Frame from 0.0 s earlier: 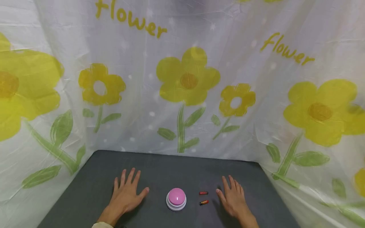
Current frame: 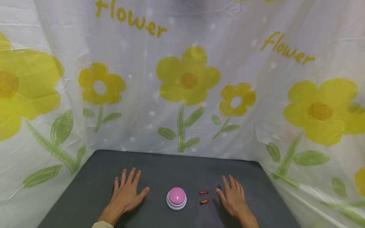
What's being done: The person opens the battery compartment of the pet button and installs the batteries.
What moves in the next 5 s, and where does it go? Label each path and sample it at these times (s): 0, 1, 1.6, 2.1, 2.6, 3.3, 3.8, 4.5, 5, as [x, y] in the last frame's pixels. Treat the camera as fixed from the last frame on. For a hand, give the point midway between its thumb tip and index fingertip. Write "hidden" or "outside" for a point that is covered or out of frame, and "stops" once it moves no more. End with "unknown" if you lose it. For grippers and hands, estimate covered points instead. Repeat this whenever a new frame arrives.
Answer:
pink and white pet button: [176, 198] [176, 198] [176, 198] [176, 198] [177, 197] [177, 197] [176, 190] [174, 182] [173, 182]

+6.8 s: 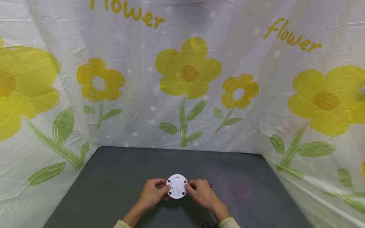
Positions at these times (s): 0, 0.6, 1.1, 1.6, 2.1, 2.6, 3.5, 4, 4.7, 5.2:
pink and white pet button: [177, 186] [176, 192] [177, 194] stops
white battery cover: [177, 181] [177, 187] [177, 189] [177, 190] [175, 190] [175, 190] [174, 190] [174, 190] [174, 189] [180, 186]
left hand: [167, 184] [166, 190] [167, 193] stops
right hand: [183, 188] [183, 194] [183, 197] [182, 192] [174, 189] [173, 189] [172, 188] [172, 189] [171, 186] [177, 181]

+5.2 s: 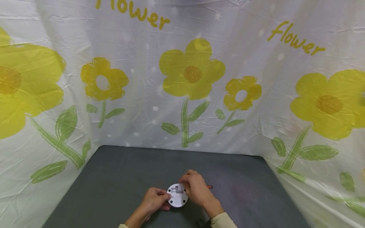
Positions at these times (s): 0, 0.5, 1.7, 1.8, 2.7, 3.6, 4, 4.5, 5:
white battery cover: [181, 186] [198, 180] [226, 198] [225, 199] [226, 201] stops
red and black battery: [210, 187] [210, 187] [210, 187] [210, 187] [210, 187] [210, 187] [206, 187] [206, 187] [205, 181]
right hand: [178, 182] [195, 176] [224, 194] [224, 195] [222, 194] [208, 184] [204, 186] [203, 187] [201, 182]

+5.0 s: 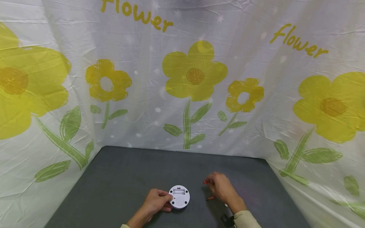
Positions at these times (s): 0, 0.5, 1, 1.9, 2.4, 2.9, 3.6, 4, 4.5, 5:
red and black battery: [206, 182] [202, 179] [197, 178] [185, 186] [181, 189] [180, 191] stops
right hand: [203, 184] [198, 180] [194, 179] [182, 186] [180, 188] [178, 189] [181, 185] [181, 188] stops

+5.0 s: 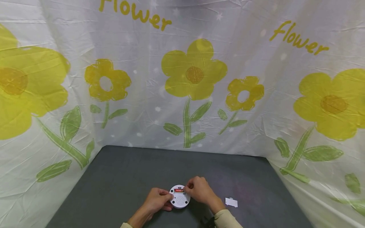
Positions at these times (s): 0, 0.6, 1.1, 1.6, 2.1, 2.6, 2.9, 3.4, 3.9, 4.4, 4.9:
red and black battery: [210, 197] [210, 197] [210, 197] [210, 197] [210, 197] [209, 198] [208, 198] [208, 197] [206, 190] [198, 183] [190, 180]
right hand: [182, 188] [183, 187] [191, 184] [201, 186] [206, 194] [207, 196] [207, 195] [206, 195] [203, 189] [195, 182] [188, 180]

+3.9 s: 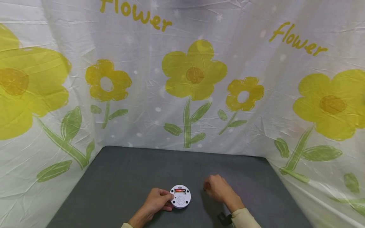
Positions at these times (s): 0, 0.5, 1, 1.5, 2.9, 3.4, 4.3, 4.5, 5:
red and black battery: [206, 190] [198, 183] [190, 180] [185, 180] [176, 191] [177, 192] [178, 193] stops
right hand: [203, 189] [195, 183] [188, 180] [183, 180] [174, 190] [175, 190] [175, 189] [176, 190] [179, 186]

